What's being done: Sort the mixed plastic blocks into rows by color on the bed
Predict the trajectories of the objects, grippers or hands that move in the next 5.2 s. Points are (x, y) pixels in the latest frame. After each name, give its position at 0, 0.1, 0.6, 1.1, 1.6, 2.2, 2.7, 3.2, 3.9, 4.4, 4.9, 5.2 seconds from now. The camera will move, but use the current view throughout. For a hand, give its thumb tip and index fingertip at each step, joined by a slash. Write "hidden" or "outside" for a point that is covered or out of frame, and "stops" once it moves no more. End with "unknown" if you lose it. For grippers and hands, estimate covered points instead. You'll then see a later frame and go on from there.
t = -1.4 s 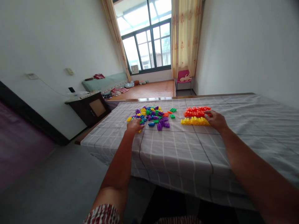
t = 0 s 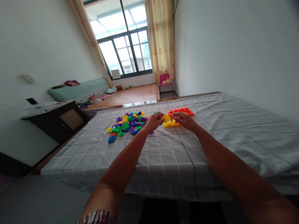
yellow plastic block: (166, 118) (171, 117) (190, 117) (188, 122) (193, 120) (193, 122) (193, 122) hidden hidden hidden hidden hidden
yellow plastic block: hidden hidden hidden hidden hidden hidden (126, 119) (155, 118) (177, 120) (194, 115) (196, 120) (196, 120)
yellow plastic block: hidden hidden hidden hidden hidden hidden hidden hidden (174, 123) (171, 123) (167, 123) (167, 123)
left hand: (165, 121)/(164, 117) (169, 120)/(169, 116) (167, 126)/(167, 120) (169, 128)/(168, 120) (171, 127)/(171, 119) (131, 120)/(131, 117) (130, 124)/(129, 122) (154, 122)/(159, 115) (174, 125)/(182, 115) (165, 121)/(167, 117) (167, 126)/(168, 119) (168, 127)/(170, 120)
right hand: (174, 118)/(173, 116) (176, 118)/(174, 116) (191, 116)/(193, 117) (186, 120)/(189, 120) (189, 124)/(192, 120) (190, 112)/(191, 112) (190, 113)/(190, 112) (180, 115)/(179, 115) (177, 121)/(175, 115) (197, 114)/(198, 114) stops

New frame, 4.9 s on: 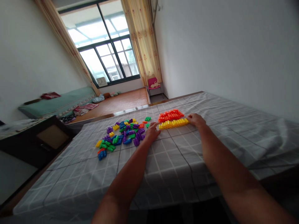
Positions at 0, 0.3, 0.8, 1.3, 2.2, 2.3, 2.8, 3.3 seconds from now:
yellow plastic block: hidden hidden hidden (118, 129) (172, 119) (180, 114) (187, 118) (186, 120)
yellow plastic block: hidden hidden hidden hidden (167, 125) (163, 125) (161, 126) (160, 127)
left hand: (160, 131)/(160, 124) (161, 131)/(162, 124) (129, 124)/(130, 121) (119, 131)/(120, 129) (170, 125)/(171, 119) (166, 124)/(167, 118) (159, 126)/(160, 122) (162, 130)/(161, 123)
right hand: (186, 116)/(187, 115) (185, 117)/(187, 115) (189, 115)/(188, 115) (188, 117)/(186, 116) (176, 117)/(175, 114) (182, 113)/(182, 111) (188, 114)/(187, 114) (186, 117)/(186, 118)

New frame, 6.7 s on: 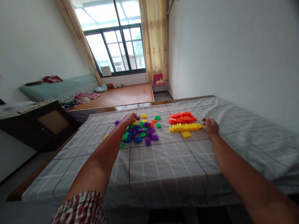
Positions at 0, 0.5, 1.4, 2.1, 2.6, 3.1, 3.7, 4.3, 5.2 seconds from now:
yellow plastic block: (154, 128) (180, 136) (179, 134) (178, 133) (177, 133) (177, 133) hidden hidden hidden
yellow plastic block: (144, 116) (144, 116) (144, 116) (144, 116) (144, 116) (145, 113) (198, 131) (197, 132) (191, 128)
yellow plastic block: (144, 121) (144, 121) (144, 121) (144, 121) hidden hidden (186, 133) (175, 131) (175, 131)
right hand: (208, 119)/(203, 120) (207, 119)/(202, 119) (188, 135)/(187, 133) (191, 130)/(189, 130) (197, 126)/(193, 126) (199, 124)/(195, 126) (198, 128)/(196, 128) (198, 129)/(198, 130) (205, 117)/(202, 115)

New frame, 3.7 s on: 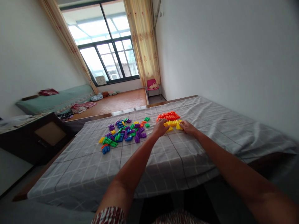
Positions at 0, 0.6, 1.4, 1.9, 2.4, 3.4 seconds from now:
yellow plastic block: (179, 126) (178, 128) (172, 124) stops
yellow plastic block: (170, 129) (162, 129) stops
left hand: (169, 127)/(168, 122) (154, 130)/(156, 128) (146, 121)/(147, 120) (143, 120)/(143, 119) (142, 117)/(141, 115) (142, 113)/(142, 111)
right hand: (178, 124)/(177, 124) (178, 124)/(179, 125) (186, 114)/(185, 113) (181, 116)/(182, 112) (178, 114)/(178, 111) (180, 112)/(179, 109)

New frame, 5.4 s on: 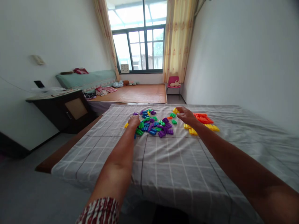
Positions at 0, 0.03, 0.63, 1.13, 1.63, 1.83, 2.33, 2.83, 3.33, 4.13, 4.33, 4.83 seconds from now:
yellow plastic block: (176, 111) (181, 110) (211, 126) (207, 131) (209, 133) (209, 133) (209, 133) (209, 133) (209, 133) hidden hidden hidden
yellow plastic block: hidden hidden (188, 124) (194, 130) (191, 131) (191, 131) (191, 131) (191, 131) (191, 131) hidden hidden hidden
yellow plastic block: (127, 125) (127, 125) (127, 125) (127, 125) (127, 125) (128, 122) (130, 116) hidden hidden (207, 127) (216, 127) (218, 135)
yellow plastic block: hidden hidden (151, 113) (151, 113) (151, 113) (151, 113) (151, 113) (149, 113) (147, 113) (191, 134) (184, 133) (184, 133)
left hand: (141, 119)/(140, 117) (141, 120)/(140, 117) (188, 126)/(189, 121) (195, 131)/(197, 127) (163, 118)/(164, 115) (132, 123)/(132, 120) (131, 119)/(130, 113) (149, 114)/(150, 113) (144, 112)/(144, 112) (199, 129)/(199, 127) (186, 125)/(186, 126) (181, 136)/(187, 134)
right hand: (178, 114)/(177, 108) (182, 113)/(181, 108) (213, 128)/(210, 123) (207, 130)/(205, 127) (213, 125)/(211, 125) (214, 125)/(212, 125) (213, 125)/(212, 125) (213, 125)/(211, 125) (212, 124)/(210, 124) (204, 129)/(199, 125) (212, 129)/(210, 126) (218, 139)/(215, 134)

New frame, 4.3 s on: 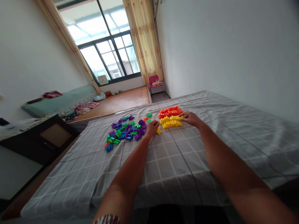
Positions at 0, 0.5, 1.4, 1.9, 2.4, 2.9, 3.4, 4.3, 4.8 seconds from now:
yellow plastic block: (181, 118) (185, 124) (184, 123) (186, 123) (186, 123) (186, 123) hidden hidden hidden
purple plastic block: hidden hidden hidden hidden (145, 133) (142, 134) (173, 133) (171, 136) (171, 136)
purple plastic block: hidden hidden hidden hidden hidden (135, 129) (163, 134) (166, 136) (166, 136)
purple plastic block: hidden hidden hidden hidden hidden hidden (147, 132) (147, 132) (145, 140)
left hand: (159, 123)/(159, 124) (156, 134)/(162, 131) (160, 128)/(160, 124) (136, 133)/(141, 128) (135, 129)/(137, 127) (137, 132)/(138, 126) (164, 140)/(165, 135) (145, 134)/(149, 131) (139, 143)/(147, 141)
right hand: (180, 120)/(178, 118) (186, 127)/(184, 124) (183, 122)/(184, 121) (181, 115)/(183, 116) (171, 120)/(171, 118) (143, 134)/(139, 133) (172, 131)/(178, 133) (176, 130)/(177, 130) (176, 129)/(176, 130)

